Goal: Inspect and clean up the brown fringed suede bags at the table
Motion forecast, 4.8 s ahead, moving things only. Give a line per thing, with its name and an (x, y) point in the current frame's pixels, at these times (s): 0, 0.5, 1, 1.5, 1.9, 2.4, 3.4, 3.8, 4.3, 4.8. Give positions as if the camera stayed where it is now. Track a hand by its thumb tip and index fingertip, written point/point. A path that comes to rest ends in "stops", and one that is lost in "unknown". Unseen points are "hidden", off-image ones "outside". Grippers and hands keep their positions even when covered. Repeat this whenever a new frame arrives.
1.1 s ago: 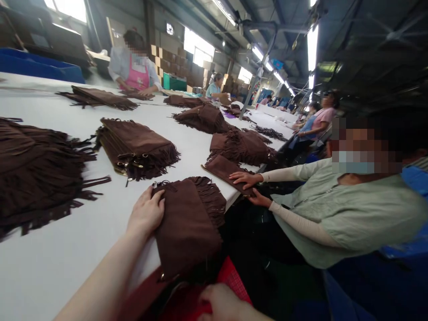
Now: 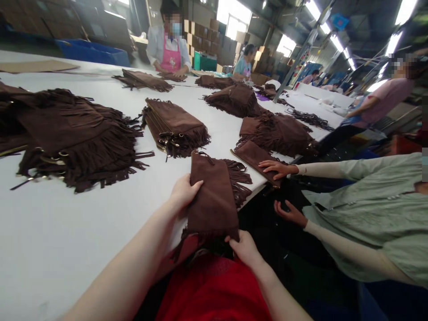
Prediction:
right hand: (229, 241)/(226, 243) (236, 256)/(238, 237) (218, 231)/(217, 233) (238, 246)/(237, 249) (234, 233)/(233, 221) (229, 244)/(227, 246) (247, 241)/(247, 247) (240, 265)/(244, 247) (226, 230)/(225, 230) (227, 232)/(226, 237)

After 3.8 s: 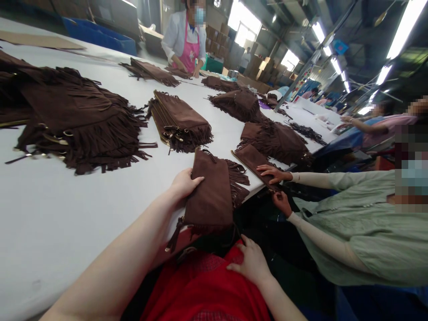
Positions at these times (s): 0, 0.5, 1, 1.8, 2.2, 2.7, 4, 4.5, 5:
right hand: (230, 261)/(236, 244) (222, 225)/(221, 226) (223, 227)/(222, 232) unknown

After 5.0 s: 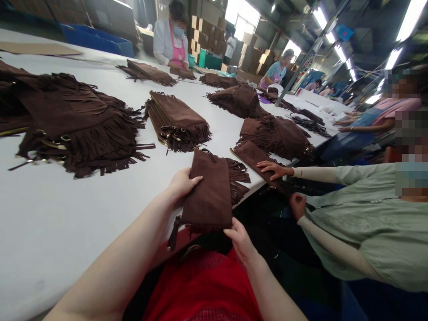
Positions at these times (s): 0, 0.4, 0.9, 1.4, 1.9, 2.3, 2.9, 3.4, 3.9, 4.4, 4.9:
brown fringed suede bag: (209, 189) (209, 190) (209, 190) (210, 190) (210, 190) (210, 189) (211, 191) (210, 192) (209, 193) (223, 192) (203, 194)
left hand: (202, 177)/(198, 175) (202, 178)/(198, 175) (202, 177)/(198, 175) (201, 177)/(197, 175) (202, 177)/(197, 175) (202, 177)/(198, 175) (202, 177)/(197, 176) (199, 174)/(195, 171) (198, 173)/(196, 170) (243, 164)/(236, 158) (200, 170)/(195, 167)
right hand: (223, 231)/(221, 216) (220, 240)/(218, 241) (220, 237)/(220, 218) (214, 226)/(214, 214) (214, 241)/(211, 245) (211, 245)/(212, 230) (204, 266)/(204, 266) (224, 228)/(223, 224) (228, 251)/(225, 248) (236, 236)/(232, 235) (227, 252)/(224, 248)

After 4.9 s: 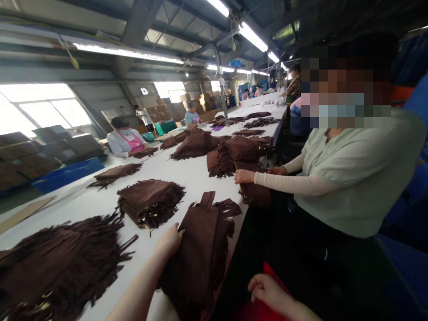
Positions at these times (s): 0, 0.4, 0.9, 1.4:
brown fringed suede bag: (199, 250) (197, 254) (194, 258) (201, 249)
left hand: (183, 231)/(180, 229) (181, 263)/(174, 270) (169, 261)/(163, 262) (183, 235)/(180, 240)
right hand: (253, 296)/(248, 292) (245, 289)/(242, 283) (233, 292)/(227, 281) (213, 315)/(206, 287)

